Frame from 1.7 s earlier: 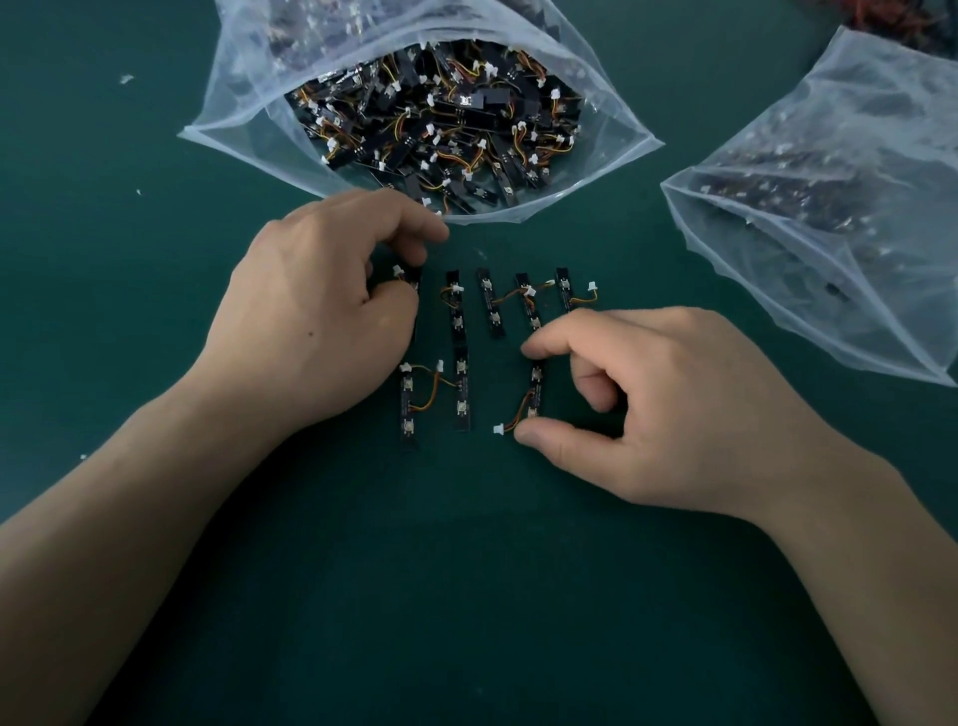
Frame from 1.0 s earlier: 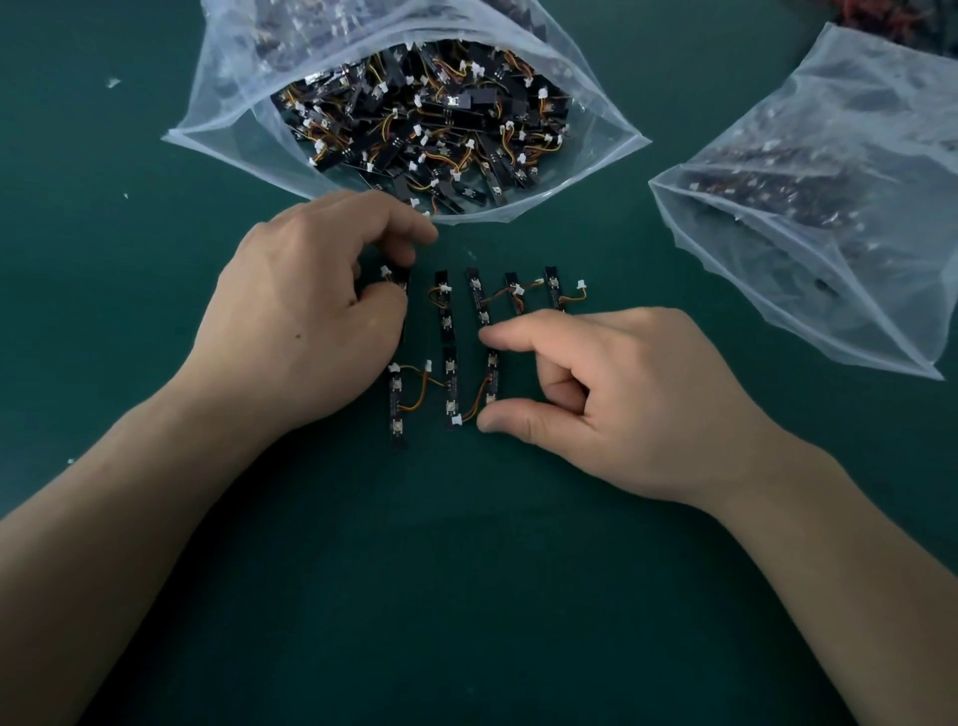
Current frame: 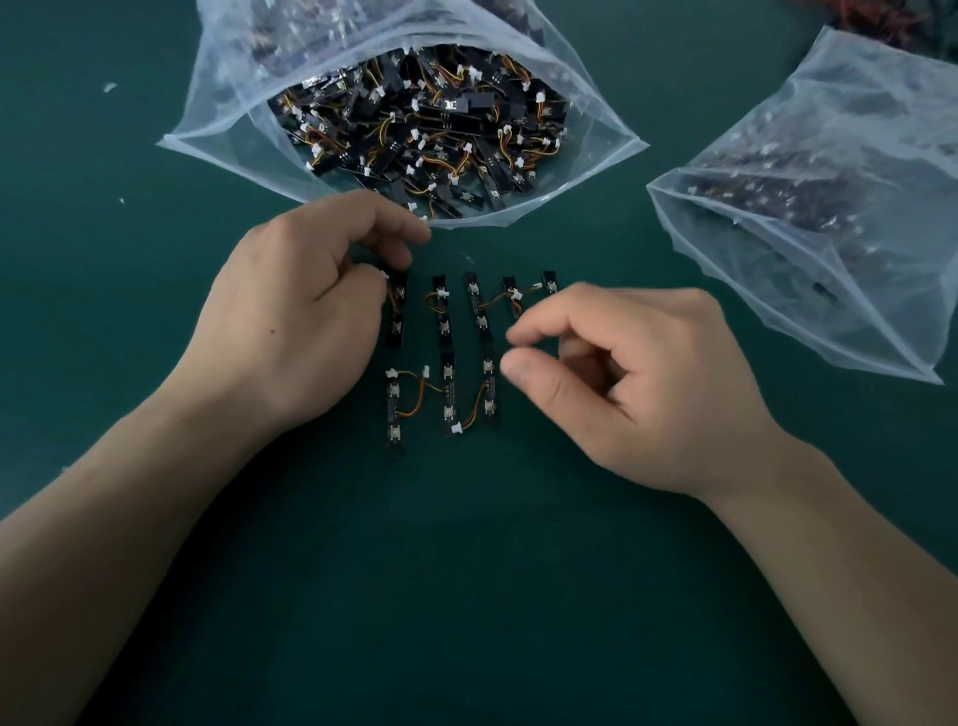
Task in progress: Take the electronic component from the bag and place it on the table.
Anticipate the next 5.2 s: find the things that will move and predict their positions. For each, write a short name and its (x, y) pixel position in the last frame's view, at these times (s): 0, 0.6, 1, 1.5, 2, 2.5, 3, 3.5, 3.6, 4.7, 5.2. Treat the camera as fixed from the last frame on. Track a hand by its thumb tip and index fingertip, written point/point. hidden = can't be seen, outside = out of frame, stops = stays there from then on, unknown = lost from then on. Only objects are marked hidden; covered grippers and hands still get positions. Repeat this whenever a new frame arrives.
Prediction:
black circuit strip with orange wire: hidden hidden (571, 161) (577, 367) (558, 404) (563, 409) (524, 381) (530, 384) stops
left hand: (351, 282)/(422, 231) (358, 283)/(424, 229) (361, 284)/(424, 230) (363, 282)/(426, 233) (360, 281)/(426, 232) (360, 280)/(422, 232) (364, 281)/(426, 233) (366, 280)/(427, 233) (369, 281)/(428, 233) (366, 252)/(423, 226) (367, 250)/(422, 224)
right hand: (515, 337)/(525, 343) (477, 184)/(478, 214) (596, 173)/(581, 147) (597, 360)/(616, 382) (562, 457)/(566, 386) (563, 473)/(533, 374) (510, 436)/(508, 348) (531, 406)/(538, 328) (542, 382)/(551, 325) (532, 233)/(517, 205) (522, 183)/(534, 154)

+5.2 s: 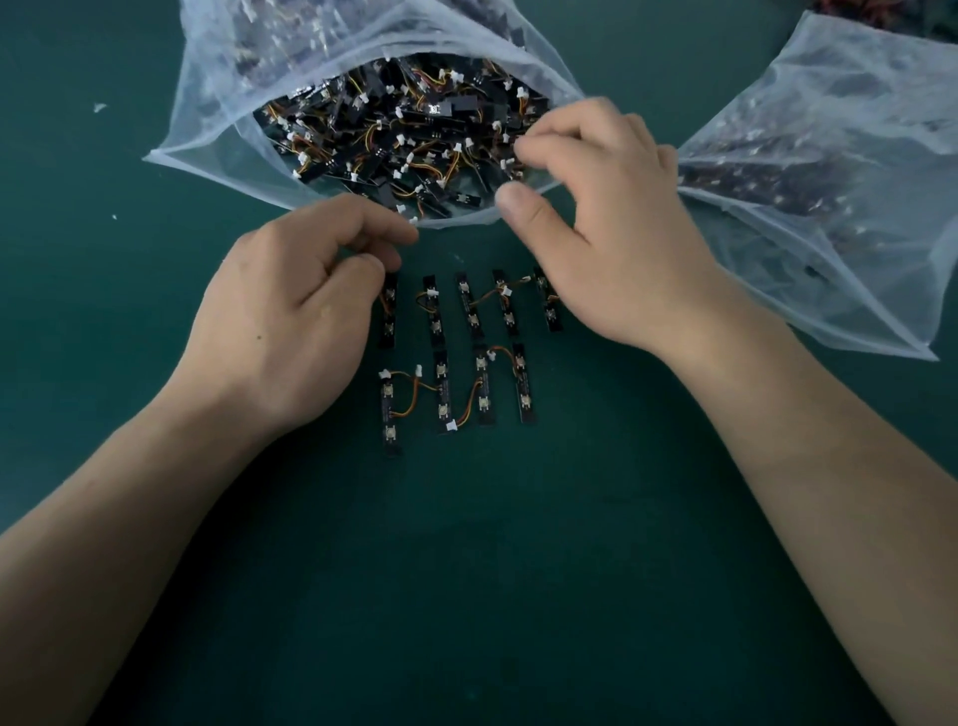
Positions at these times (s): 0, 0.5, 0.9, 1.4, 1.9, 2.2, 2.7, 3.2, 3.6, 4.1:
black circuit strip with orange wire: hidden hidden (575, 142) (585, 131) (439, 225) (435, 250) (439, 250) (420, 239) (440, 231) (443, 227)
left hand: (356, 256)/(409, 228) (358, 258)/(411, 233) (361, 256)/(415, 232) (364, 250)/(411, 231) (404, 208)/(417, 207) (389, 182)/(398, 185) (397, 194)/(394, 201) (393, 181)/(389, 185) (402, 184)/(408, 244) (414, 208)/(419, 211)
right hand: (507, 182)/(518, 153) (507, 178)/(506, 166) (593, 151)/(571, 83) (619, 153)/(576, 121) (493, 223)/(474, 207) (459, 269)/(458, 230) (451, 282)/(443, 218) (461, 239)/(473, 252) (472, 217)/(491, 234) (489, 195)/(478, 202)

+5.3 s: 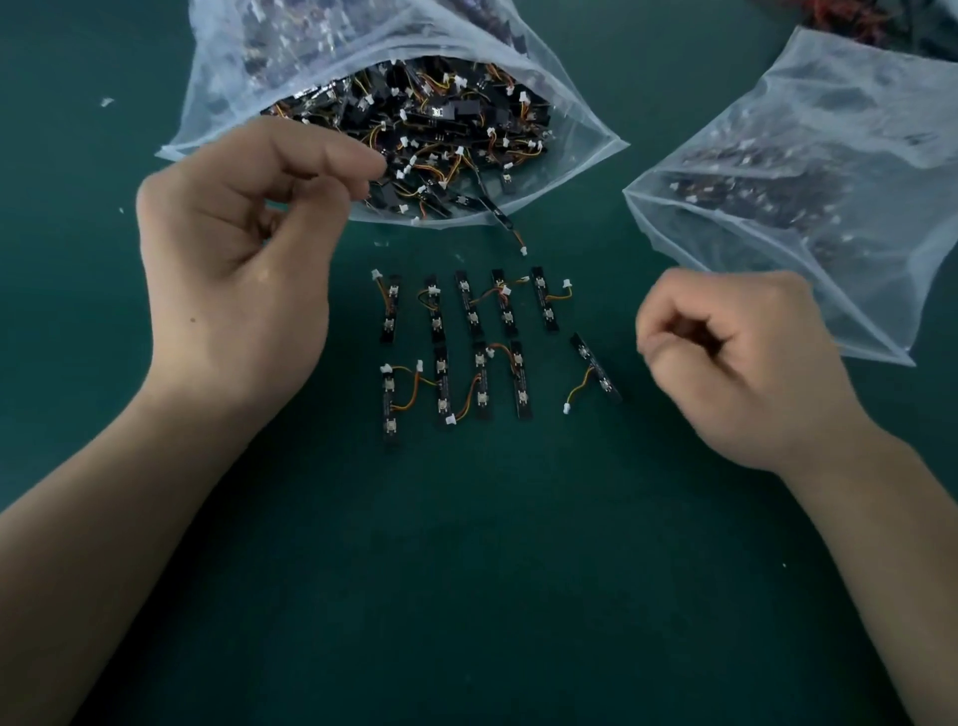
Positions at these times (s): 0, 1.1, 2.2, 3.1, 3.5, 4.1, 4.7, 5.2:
black circuit strip with orange wire: (596, 367) (562, 382) (557, 373) stops
left hand: (328, 192)/(372, 165) (294, 180)/(330, 160) (293, 178)/(329, 157) (304, 184)/(345, 171) (306, 187)/(346, 174) (308, 190)/(345, 178) (307, 188)/(344, 179) (311, 194)/(353, 182)
right hand: (660, 343)/(656, 362) (584, 388)/(564, 356) (566, 362)/(610, 357) (604, 309)/(626, 324) (607, 313)/(621, 323) (605, 310)/(616, 321) (606, 308)/(617, 319) (610, 272)/(601, 277)

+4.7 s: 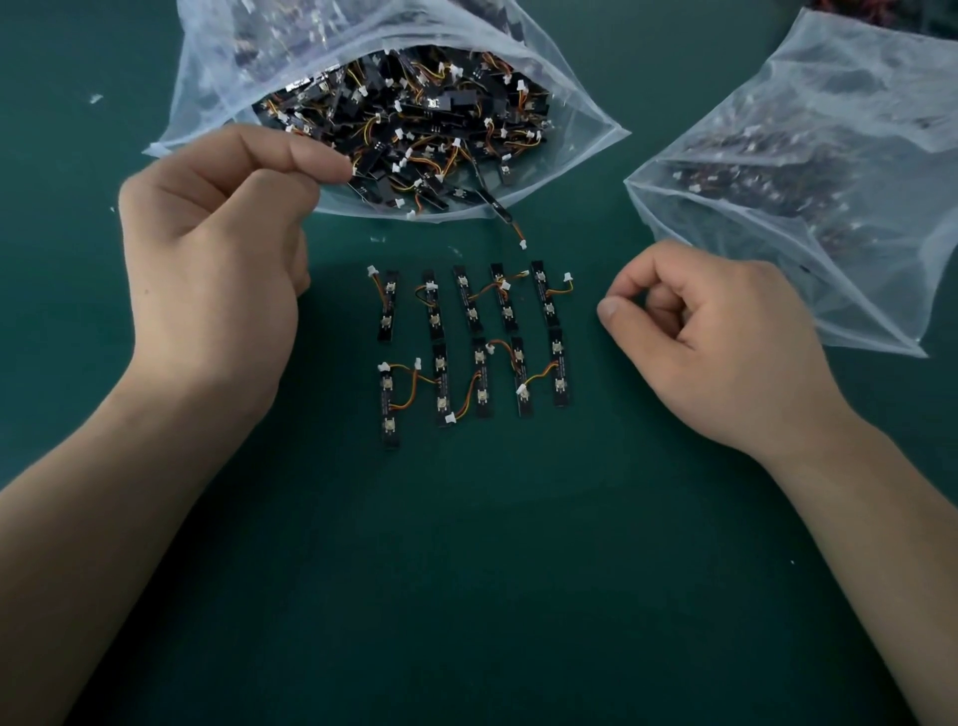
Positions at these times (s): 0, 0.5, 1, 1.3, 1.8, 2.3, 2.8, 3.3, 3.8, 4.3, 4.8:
black circuit strip with orange wire: (558, 367) (558, 367) (558, 367) (558, 367) (558, 367) (558, 367) hidden hidden hidden (572, 353) (574, 347)
black circuit strip with orange wire: (388, 404) (388, 404) (388, 404) (388, 404) (388, 404) (388, 404) (388, 404) (388, 404) (388, 404) (388, 404) (389, 377)
black circuit strip with orange wire: (388, 304) (388, 304) (388, 304) (388, 304) (409, 312) (432, 292) hidden hidden hidden hidden hidden
black circuit strip with orange wire: (433, 304) (433, 304) (433, 304) (433, 304) (433, 304) (458, 293) hidden hidden hidden hidden hidden
black circuit strip with orange wire: (543, 292) (543, 292) (543, 292) (543, 292) (520, 291) (505, 302) hidden hidden hidden hidden hidden
left hand: (301, 184)/(338, 173) (305, 190)/(347, 177) (317, 195)/(358, 180) (309, 231)/(353, 224) (361, 279)/(390, 310) (351, 265)/(401, 287) (403, 289)/(479, 250) (396, 282)/(459, 263) (415, 300)/(489, 284) (412, 301)/(468, 288) (379, 394)/(470, 349)
right hand: (609, 302)/(621, 314) (613, 265)/(604, 271) (534, 208)/(530, 132) (637, 236)/(599, 230) (586, 281)/(549, 276) (545, 276)/(528, 247) (504, 327)/(444, 245) (484, 313)/(466, 273) (467, 302)/(478, 284) (582, 263)/(569, 244) (628, 317)/(615, 300)

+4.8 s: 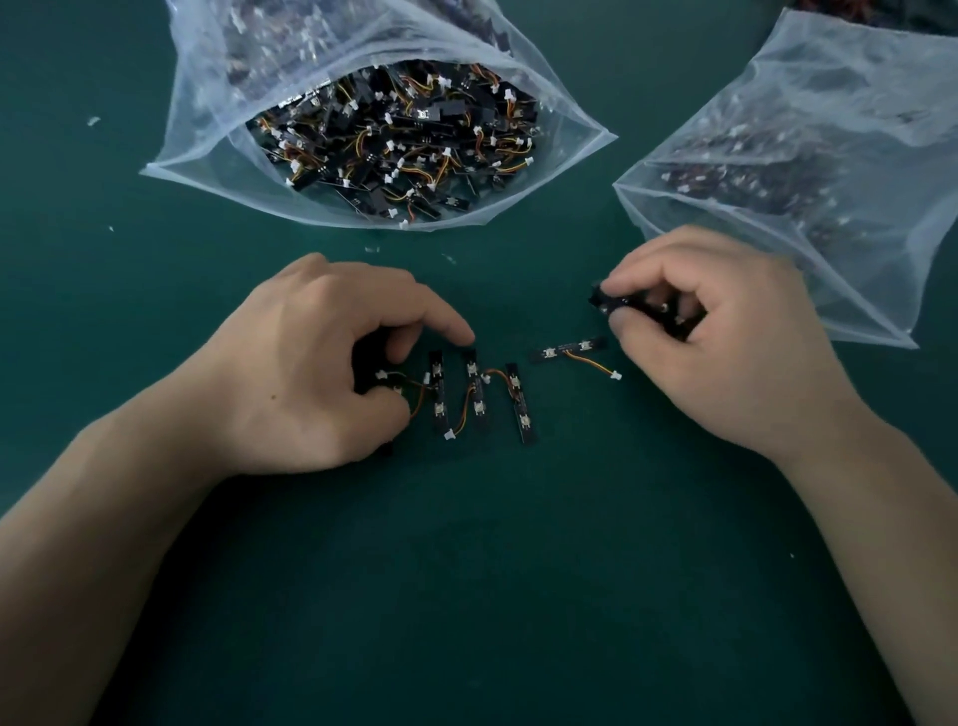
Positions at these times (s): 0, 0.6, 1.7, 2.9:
black circuit strip with orange wire: (383, 385) (442, 429) hidden hidden
left hand: (376, 401)/(465, 354) (428, 417)/(493, 349) (495, 380)/(507, 334) (467, 345)/(496, 320)
right hand: (621, 318)/(607, 301) (561, 352)/(560, 337) (458, 430)/(536, 346) (724, 243)/(748, 227)

